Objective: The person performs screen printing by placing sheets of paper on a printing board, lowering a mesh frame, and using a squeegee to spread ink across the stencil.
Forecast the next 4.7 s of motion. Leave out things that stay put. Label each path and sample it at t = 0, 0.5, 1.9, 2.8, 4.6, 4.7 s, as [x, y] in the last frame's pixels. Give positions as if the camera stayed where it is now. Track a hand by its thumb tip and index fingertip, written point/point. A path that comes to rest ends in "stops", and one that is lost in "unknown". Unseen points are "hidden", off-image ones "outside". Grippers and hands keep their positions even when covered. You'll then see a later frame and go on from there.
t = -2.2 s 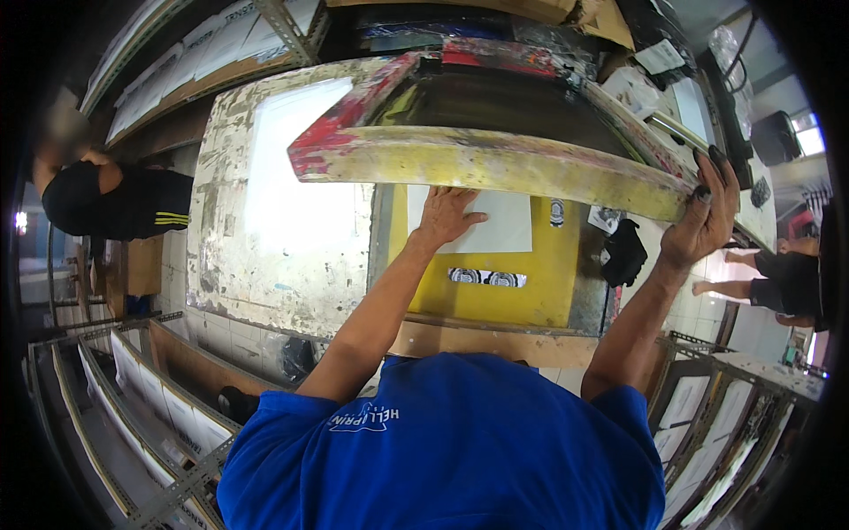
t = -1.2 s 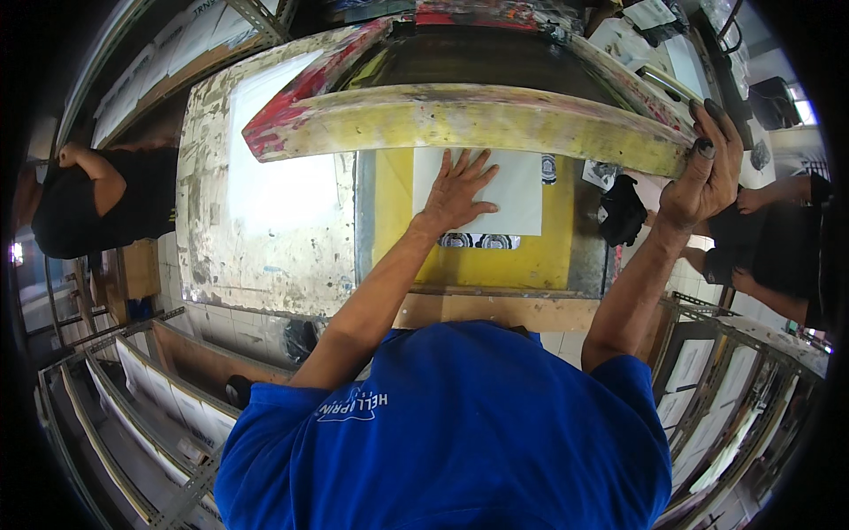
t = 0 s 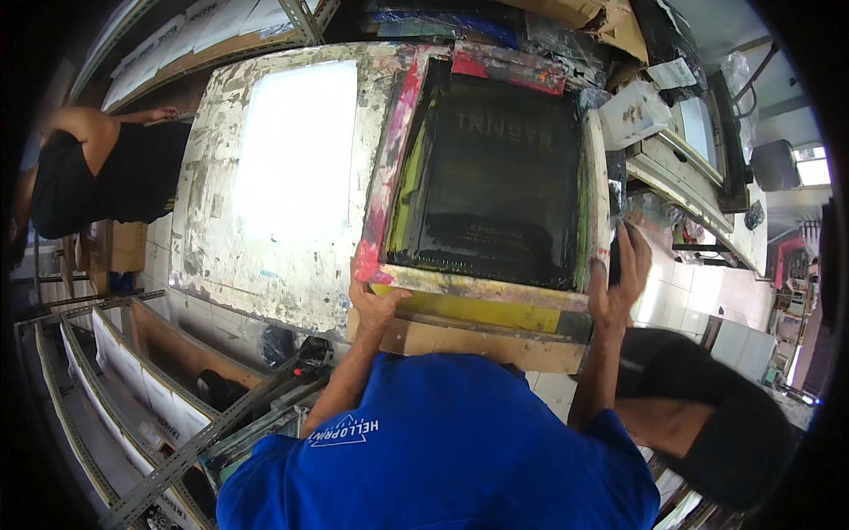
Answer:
red ink-stained squeegee: [509, 69] [502, 70] [510, 199] [475, 269] [473, 285] [475, 285]
left hand: [413, 290]/[373, 254] [422, 300]/[376, 257] [424, 291]/[377, 249] [422, 286]/[381, 245] [412, 275]/[364, 237] [411, 266]/[361, 228]
right hand: [594, 257]/[619, 221] [512, 79]/[506, 50] [541, 215]/[538, 184] [496, 269]/[482, 223] [502, 273]/[492, 233] [504, 272]/[497, 225]

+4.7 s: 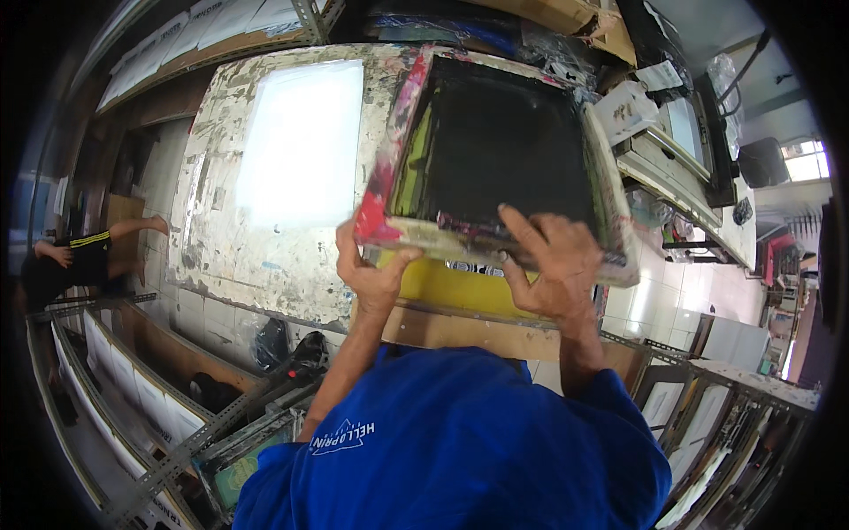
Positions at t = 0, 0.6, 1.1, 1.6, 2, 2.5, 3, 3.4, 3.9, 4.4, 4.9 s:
wooden screen printing frame: [496, 156] [534, 48] [532, 46] [496, 41] [492, 44] [493, 44] [495, 41] [498, 41] [521, 44] [515, 46] [514, 48]
red ink-stained squeegee: [504, 232] [539, 21] [547, 23] [557, 14] [555, 14] [559, 18] [556, 16] [557, 16] [562, 11] [557, 15] [556, 21]
white paper sheet: hidden [509, 164] [514, 160] [392, 147] [255, 197] [248, 175] stops
white paper sheet: hidden hidden hidden hidden hidden [309, 150] [309, 149] [377, 184] [438, 182] [491, 183] [491, 182]
left hand: [419, 250]/[371, 213] [440, 97]/[429, 86] [443, 104]/[441, 95] [280, 154]/[282, 153] [181, 234]/[180, 236] [349, 204]/[342, 195] [337, 183]/[336, 181] [406, 213]/[392, 184] unknown
right hand: [512, 250]/[506, 203] [582, 62]/[584, 3] [571, 52]/[578, 3] [573, 42]/outside [587, 51]/outside [588, 54]/[581, 2] [578, 53]/[576, 2] [579, 49]/outside [560, 38]/outside [571, 46]/[594, 10] [578, 39]/[589, 8]

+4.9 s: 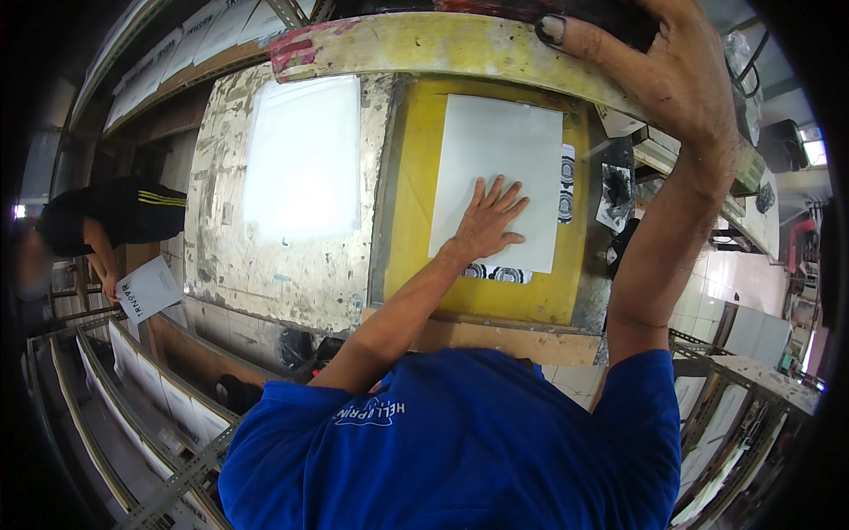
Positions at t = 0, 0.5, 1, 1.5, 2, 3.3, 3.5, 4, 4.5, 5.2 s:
wooden screen printing frame: [491, 48] [488, 164] [492, 170] [492, 171] [486, 168] [510, 57] [516, 24] [535, 22] [505, 6] [496, 16]
red ink-stained squeegee: [537, 8] [507, 221] [496, 250] [510, 125] [511, 68] [542, 4] outside outside outside outside
white paper sheet: [497, 182] hidden hidden hidden hidden [497, 186] [497, 186] [505, 177] [485, 164] [286, 199]
left hand: [522, 240]/[524, 197] [413, 260]/[366, 217] [420, 283]/[390, 249] [422, 291]/[389, 256] [422, 292]/[388, 255] [386, 128]/[371, 113] [425, 130]/[416, 118] [449, 102]/[447, 93] [396, 98]/[394, 97] [218, 246]/[218, 247]
right hand: [564, 30]/outside [542, 235]/[523, 189] [497, 263]/[480, 222] [507, 137]/[495, 98] [503, 72]/[492, 47] [565, 22]/outside outside outside outside outside

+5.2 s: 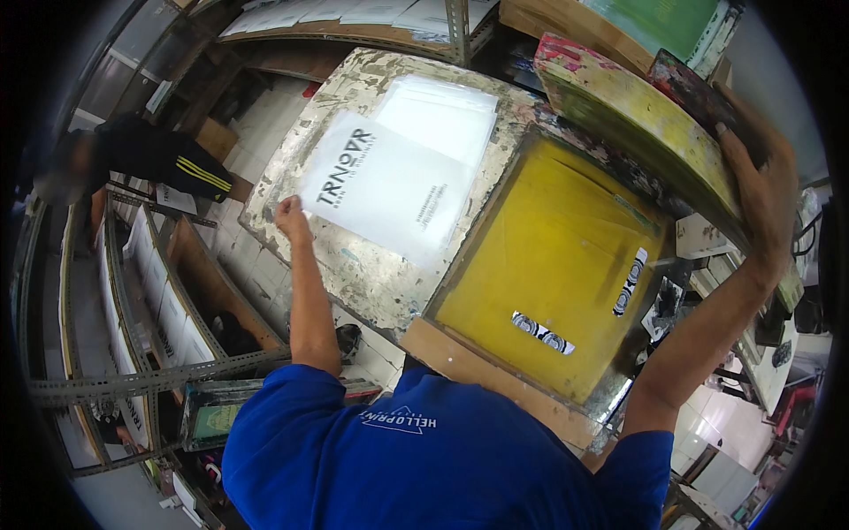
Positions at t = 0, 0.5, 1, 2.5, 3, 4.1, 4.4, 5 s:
wooden screen printing frame: [657, 132] [659, 134] [662, 134] [680, 142] [620, 223] [576, 242] stops
red ink-stained squeegee: [703, 103] [705, 108] [703, 102] hidden [643, 211] [593, 236] [614, 186] [619, 156]
white paper sheet: [385, 185] [366, 184] stops
white paper sheet: [438, 122] [428, 147] [478, 208] [578, 259] [586, 293] stops
left hand: [297, 193]/[296, 194] [441, 225]/[436, 212] [492, 261]/[493, 241] [578, 319]/[590, 289] [532, 266]/[491, 179] [473, 319]/[461, 278] stops
right hand: [728, 129]/[727, 93] [727, 132]/[724, 97] [724, 130]/[725, 94] [720, 128]/[724, 107] [660, 248]/[675, 195] [583, 244]/[591, 208] [605, 194]/[610, 158] [623, 170]/[626, 140]

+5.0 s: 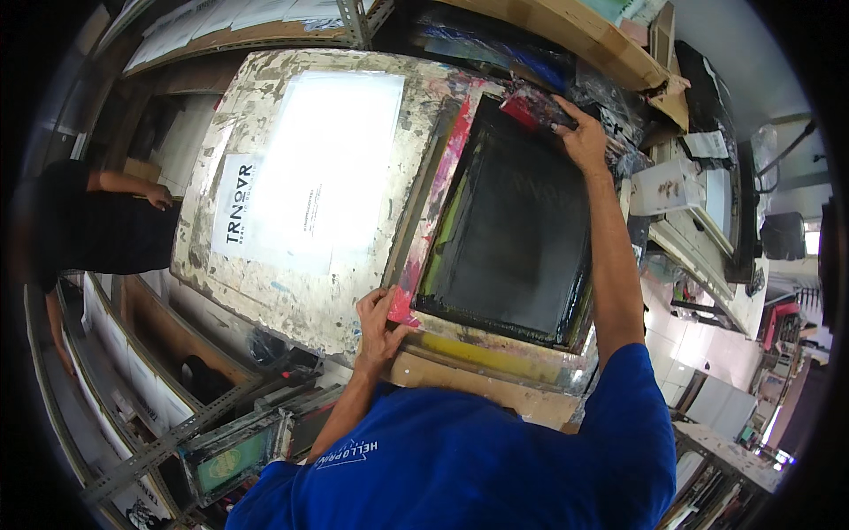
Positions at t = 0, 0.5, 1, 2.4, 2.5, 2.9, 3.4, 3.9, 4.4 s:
wooden screen printing frame: [511, 223] [530, 227] [611, 203] [622, 119] [613, 111] [604, 116] [603, 111] [604, 114] [629, 123]
red ink-stained squeegee: [550, 117] [527, 298] [645, 172] [665, 75] [654, 68] [654, 73] [654, 70] [653, 69] [676, 95]
white paper sheet: [528, 323] [528, 323] [528, 323] [408, 200] [365, 205] [272, 212] [265, 209] stops
white paper sheet: hidden hidden hidden hidden hidden [328, 159] [324, 179] [378, 234] [506, 231]
left hand: [420, 329]/[395, 288] [421, 323]/[384, 282] [440, 162]/[420, 144] [296, 177]/[296, 176] [262, 201]/[261, 200] [199, 250]/[199, 252] [363, 229]/[355, 218] [421, 247]/[421, 238] [507, 280]/[520, 252]
right hand: [557, 131]/[556, 98] [531, 306]/[525, 261] [645, 198]/[659, 123] [690, 112]/[678, 54] [690, 109]/[673, 49] [689, 115]/[676, 54] [689, 111]/[682, 55] [690, 110]/[680, 52] [699, 115]/[685, 67]

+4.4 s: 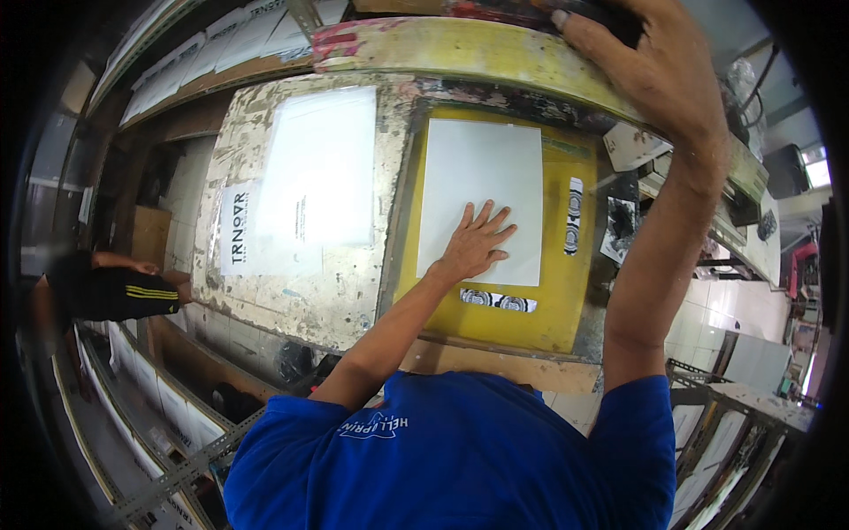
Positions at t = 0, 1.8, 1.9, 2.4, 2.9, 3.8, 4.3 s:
wooden screen printing frame: [524, 56] [504, 197] [503, 198] [499, 196] [494, 201] [501, 195] [532, 160]
red ink-stained squeegee: [557, 16] [500, 277] [502, 281] [511, 210] [518, 115] [516, 219] [559, 138]
white paper sheet: [482, 201] hidden hidden hidden hidden hidden [483, 260]
left hand: [504, 257]/[512, 228] [428, 307]/[398, 271] [428, 305]/[399, 271] [426, 309]/[400, 275] [426, 313]/[399, 278] [429, 308]/[396, 271] [385, 190]/[350, 143]
right hand: [575, 20]/outside [494, 282]/[485, 250] [493, 284]/[484, 252] [506, 220]/[499, 182] [512, 122]/[503, 87] [523, 232]/[520, 189] [557, 158]/[552, 93]

